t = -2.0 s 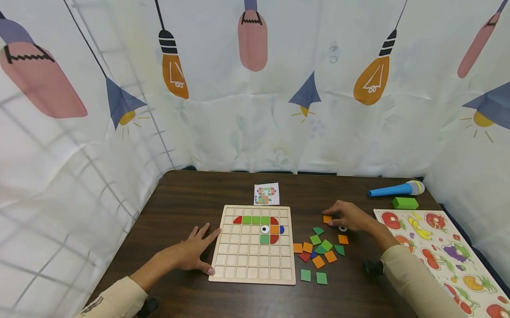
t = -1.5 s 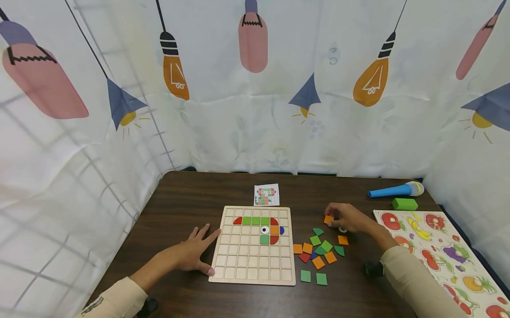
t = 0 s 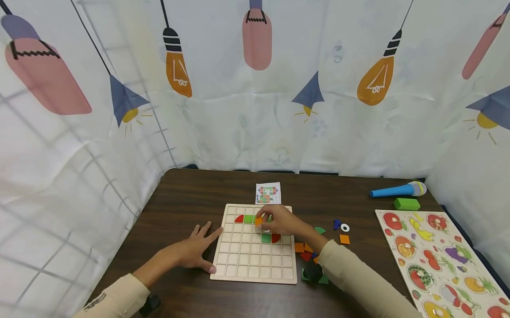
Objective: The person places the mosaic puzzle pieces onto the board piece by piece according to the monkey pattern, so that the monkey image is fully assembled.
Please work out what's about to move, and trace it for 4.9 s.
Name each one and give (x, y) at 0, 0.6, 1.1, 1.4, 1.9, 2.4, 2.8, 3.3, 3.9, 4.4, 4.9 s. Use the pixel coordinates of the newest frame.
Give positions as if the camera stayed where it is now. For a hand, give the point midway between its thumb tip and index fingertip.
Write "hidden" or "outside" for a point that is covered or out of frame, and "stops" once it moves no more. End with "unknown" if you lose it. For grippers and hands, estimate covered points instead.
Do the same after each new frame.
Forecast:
orange square tile: (259, 222) (241, 227) stops
right hand: (249, 225) (233, 231) (230, 231) (230, 231) (244, 227) (283, 229) (311, 222) (333, 223) stops

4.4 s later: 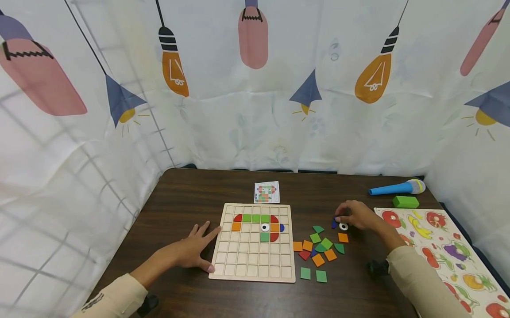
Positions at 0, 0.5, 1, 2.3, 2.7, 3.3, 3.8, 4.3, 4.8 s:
blue semicircle tile: (336, 218) (336, 220) (317, 210) (230, 222) (228, 225) stops
right hand: (330, 220) (329, 222) (308, 212) (219, 227) (218, 230) (219, 230) (232, 223) (270, 219) (299, 228)

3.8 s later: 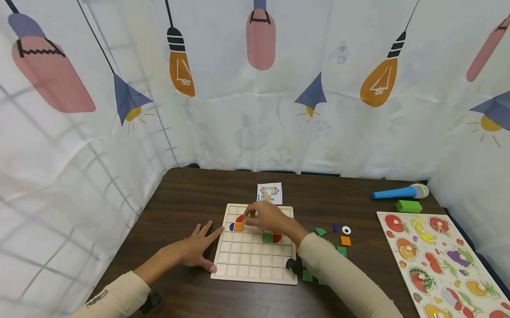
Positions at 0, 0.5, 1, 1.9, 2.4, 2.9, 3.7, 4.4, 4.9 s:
red quarter-circle tile: (307, 257) (307, 257) (307, 257) (307, 257) (307, 257) (307, 257) (307, 257) (303, 251) (289, 247)
right hand: (235, 223) (273, 220) (302, 229) (313, 233) (301, 258) (299, 261) (297, 264) (290, 260) (273, 257)

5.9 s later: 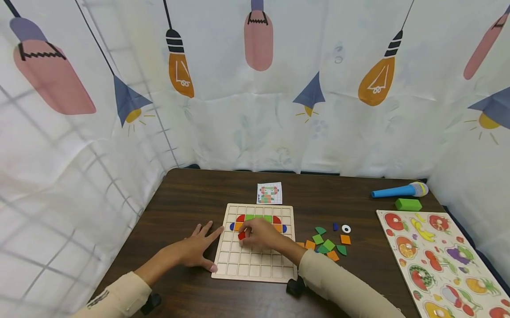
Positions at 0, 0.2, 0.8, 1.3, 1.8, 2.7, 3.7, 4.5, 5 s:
right hand: (231, 242) (230, 242) (232, 241) (232, 240) (231, 240) (236, 234) (303, 232) (314, 233) (310, 242)

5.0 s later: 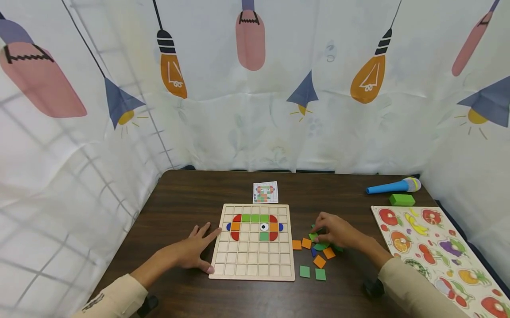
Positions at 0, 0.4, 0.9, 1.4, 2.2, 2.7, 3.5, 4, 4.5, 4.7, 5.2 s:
light green square tile: (313, 237) (315, 236) (314, 234) (287, 227) (247, 236) stops
right hand: (306, 240) (305, 240) (301, 237) (273, 231) (238, 240) (236, 240) (249, 233) (299, 223) (332, 224) (334, 226) (335, 227)

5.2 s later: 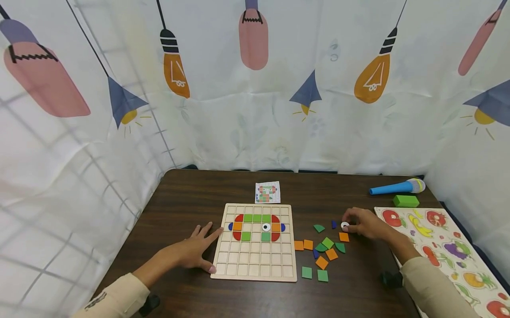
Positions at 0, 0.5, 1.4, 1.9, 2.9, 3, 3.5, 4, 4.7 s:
round white eye tile: (345, 225) (333, 220) (274, 222) (254, 225) (247, 226) stops
right hand: (337, 228) (322, 225) (264, 227) (244, 228) (238, 229) (239, 229) (239, 230) (248, 225) (292, 241)

